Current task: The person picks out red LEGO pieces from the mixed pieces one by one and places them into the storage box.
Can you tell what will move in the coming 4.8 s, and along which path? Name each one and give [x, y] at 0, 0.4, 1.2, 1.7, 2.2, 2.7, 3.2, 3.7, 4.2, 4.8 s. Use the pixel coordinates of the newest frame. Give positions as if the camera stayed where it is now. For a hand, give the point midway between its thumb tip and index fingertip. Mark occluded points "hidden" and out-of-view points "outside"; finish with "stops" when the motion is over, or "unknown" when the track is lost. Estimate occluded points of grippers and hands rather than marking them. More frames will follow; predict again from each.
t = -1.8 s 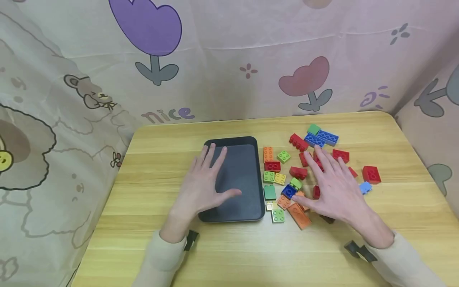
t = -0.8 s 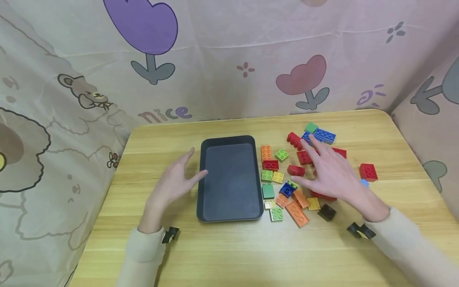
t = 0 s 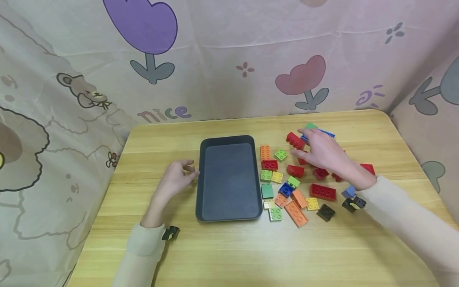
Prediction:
long red LEGO brick: [296, 141] [296, 141] [296, 141] [296, 141] [291, 137] [290, 138] [290, 137] [289, 133] [284, 130] [272, 129]
right hand: [293, 141] [293, 136] [290, 134] [287, 136] [287, 137] [286, 138] [286, 138] [284, 133] [277, 131] [265, 132]

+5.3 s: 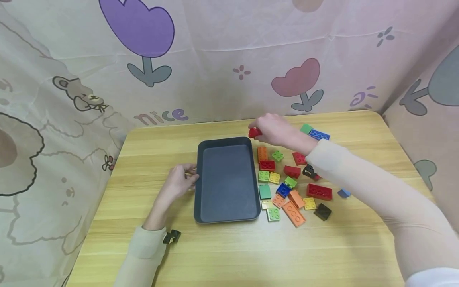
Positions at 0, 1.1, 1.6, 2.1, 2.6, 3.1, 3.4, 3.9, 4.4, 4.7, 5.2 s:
long red LEGO brick: [255, 132] [230, 139] [219, 144] [213, 148] [208, 151] [207, 152] [206, 152] [206, 150] [211, 149] stops
right hand: [249, 135] [223, 139] [213, 146] [207, 148] [205, 151] [205, 152] [204, 151] [203, 151] [203, 145] [208, 139] [219, 131]

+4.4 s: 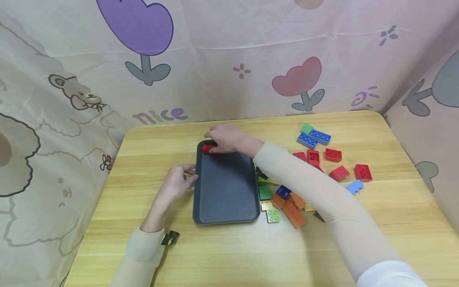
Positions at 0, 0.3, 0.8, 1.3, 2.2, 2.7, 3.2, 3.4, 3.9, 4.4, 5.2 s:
right hand: [203, 145] [208, 139] [219, 131] [247, 126] [270, 126] [294, 131] [313, 141] [318, 146] [321, 155] stops

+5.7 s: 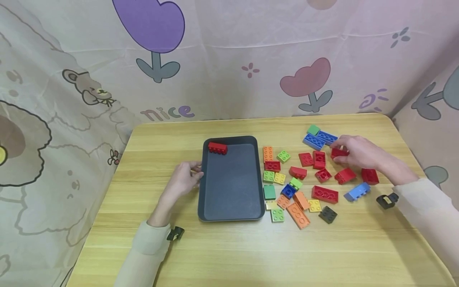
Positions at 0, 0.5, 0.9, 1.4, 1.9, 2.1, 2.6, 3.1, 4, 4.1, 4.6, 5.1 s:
short red LEGO brick: [339, 153] [335, 148] [323, 146] [303, 145] [286, 143] [280, 142] [270, 141] [259, 141] [240, 144] [238, 145] [235, 149] [233, 149]
right hand: [331, 156] [327, 151] [314, 148] [294, 147] [276, 146] [271, 146] [260, 144] [249, 144] [231, 147] [230, 147] [228, 151] [226, 152]

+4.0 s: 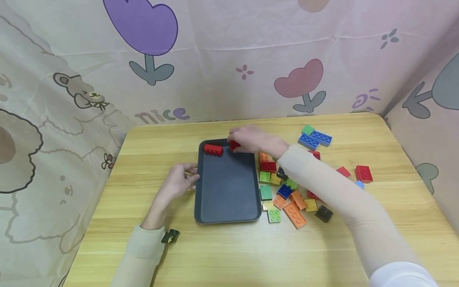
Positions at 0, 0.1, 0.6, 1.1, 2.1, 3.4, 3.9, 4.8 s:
right hand: [227, 148] [226, 149] [224, 152] [222, 154] [230, 148] [279, 136] [303, 139] [312, 155]

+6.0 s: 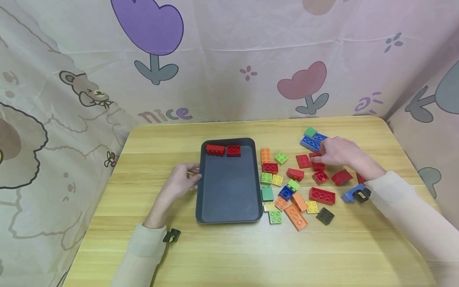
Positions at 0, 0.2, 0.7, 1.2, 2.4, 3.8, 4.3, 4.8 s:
red arched LEGO brick: [317, 161] [317, 161] [318, 161] [318, 161] [317, 155] [286, 141] [268, 141] [251, 143]
right hand: [316, 160] [315, 159] [315, 159] [315, 159] [314, 154] [283, 146] [265, 147] [247, 148]

